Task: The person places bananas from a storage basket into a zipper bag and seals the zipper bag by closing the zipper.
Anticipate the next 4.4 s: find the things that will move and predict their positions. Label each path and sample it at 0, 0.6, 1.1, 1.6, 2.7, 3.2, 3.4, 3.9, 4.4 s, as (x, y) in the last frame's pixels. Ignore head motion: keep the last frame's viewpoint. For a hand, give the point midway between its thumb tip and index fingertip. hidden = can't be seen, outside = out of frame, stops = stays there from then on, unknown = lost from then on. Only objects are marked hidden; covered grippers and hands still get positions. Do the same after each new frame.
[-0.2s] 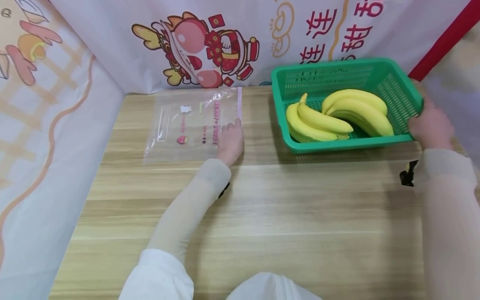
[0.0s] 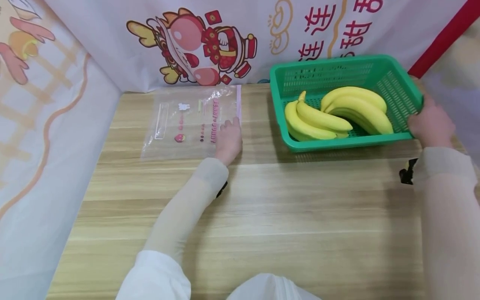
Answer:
clear zipper bag with pink seal: (193, 123) (194, 123) (191, 118) (188, 117) (182, 110) (183, 108) (183, 109) (181, 108) (180, 106)
left hand: (232, 129) (230, 126) (226, 125) (224, 121) (216, 112) (215, 111) (213, 111) (211, 109) (209, 104)
right hand: (418, 103) (417, 104) (417, 104) (417, 103) (419, 104) (404, 95) (382, 90) (364, 101) (367, 103)

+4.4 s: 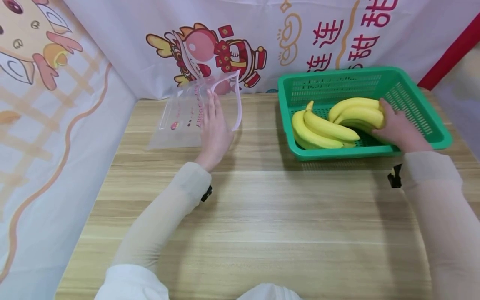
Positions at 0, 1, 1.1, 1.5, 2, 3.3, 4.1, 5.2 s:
clear zipper bag with pink seal: (193, 112) (196, 114) (197, 114) (198, 114) (201, 115) (204, 114) (207, 113) (210, 113)
bunch of yellow bananas: (362, 115) (373, 107) (376, 103) (378, 86) (340, 75) (270, 96) (256, 98) (248, 102)
left hand: (219, 111) (223, 115) (223, 114) (225, 116) (227, 114) (235, 105) stops
right hand: (374, 113) (389, 106) (392, 103) (393, 93) (357, 82) (282, 98) (261, 99) (255, 106)

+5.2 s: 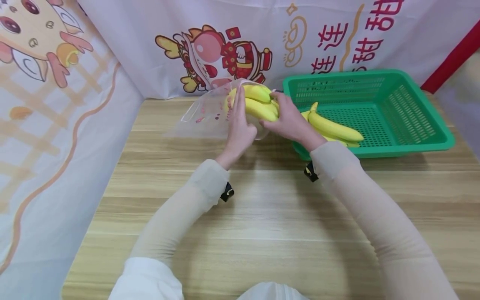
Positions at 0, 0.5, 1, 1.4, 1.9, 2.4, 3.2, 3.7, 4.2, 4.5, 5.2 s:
bunch of yellow bananas: (254, 103) (253, 107) (250, 116) (244, 115) stops
right hand: (261, 106) (260, 111) (256, 125) (284, 113) (318, 123) (316, 130) (325, 123) (326, 118) (327, 118) (327, 115) (331, 109)

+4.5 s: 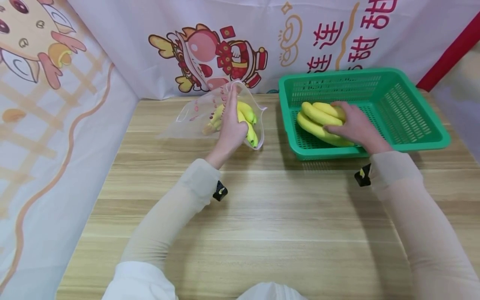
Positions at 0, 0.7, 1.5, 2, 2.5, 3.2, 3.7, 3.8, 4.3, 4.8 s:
bunch of yellow bananas: (241, 118) (240, 118) (240, 117) (240, 118) (239, 118) (239, 118) (238, 119) (238, 118) (238, 120) (246, 132)
bunch of yellow bananas: (324, 122) (327, 120) (327, 114) (326, 109) (325, 102) (313, 94) (299, 99) (295, 103) (278, 110) (267, 112)
right hand: (323, 115) (326, 108) (329, 104) (330, 105) (331, 104) (327, 95) (317, 99) (314, 100) (296, 107) (286, 108)

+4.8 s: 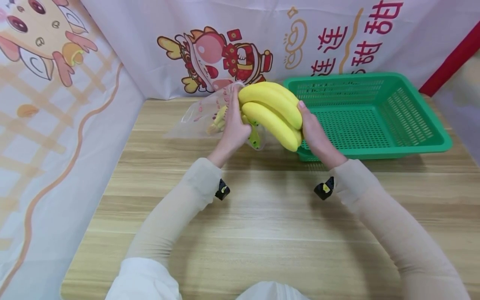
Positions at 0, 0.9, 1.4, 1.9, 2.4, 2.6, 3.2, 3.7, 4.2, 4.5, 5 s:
bunch of yellow bananas: (272, 112) (267, 116) (262, 113) (256, 107) (253, 107) (251, 105) (245, 103) stops
right hand: (290, 109) (276, 108) (270, 107) (265, 97) (260, 108) (260, 111) (254, 111) (251, 110) stops

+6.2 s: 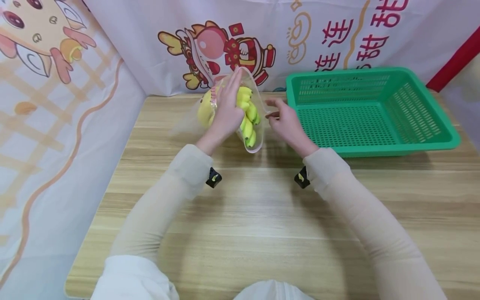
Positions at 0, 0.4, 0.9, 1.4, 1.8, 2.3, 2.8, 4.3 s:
clear zipper bag with pink seal: (221, 112) (227, 108) (236, 95) (243, 100) (246, 102) (248, 103) (249, 102) (251, 105)
bunch of yellow bananas: (246, 130) (240, 128) (226, 117) (229, 122) (232, 123) (234, 123) (235, 121) (235, 118)
bunch of yellow bananas: (229, 106) (231, 111) (245, 107) (260, 113) (263, 113) (265, 113) (264, 111) (263, 106)
left hand: (237, 88) (230, 77) (214, 61) (205, 58) (213, 67) (210, 84) (208, 84) (206, 84)
right hand: (264, 109) (259, 109) (268, 83) (277, 66) (281, 64) (287, 64) (281, 69) (289, 69)

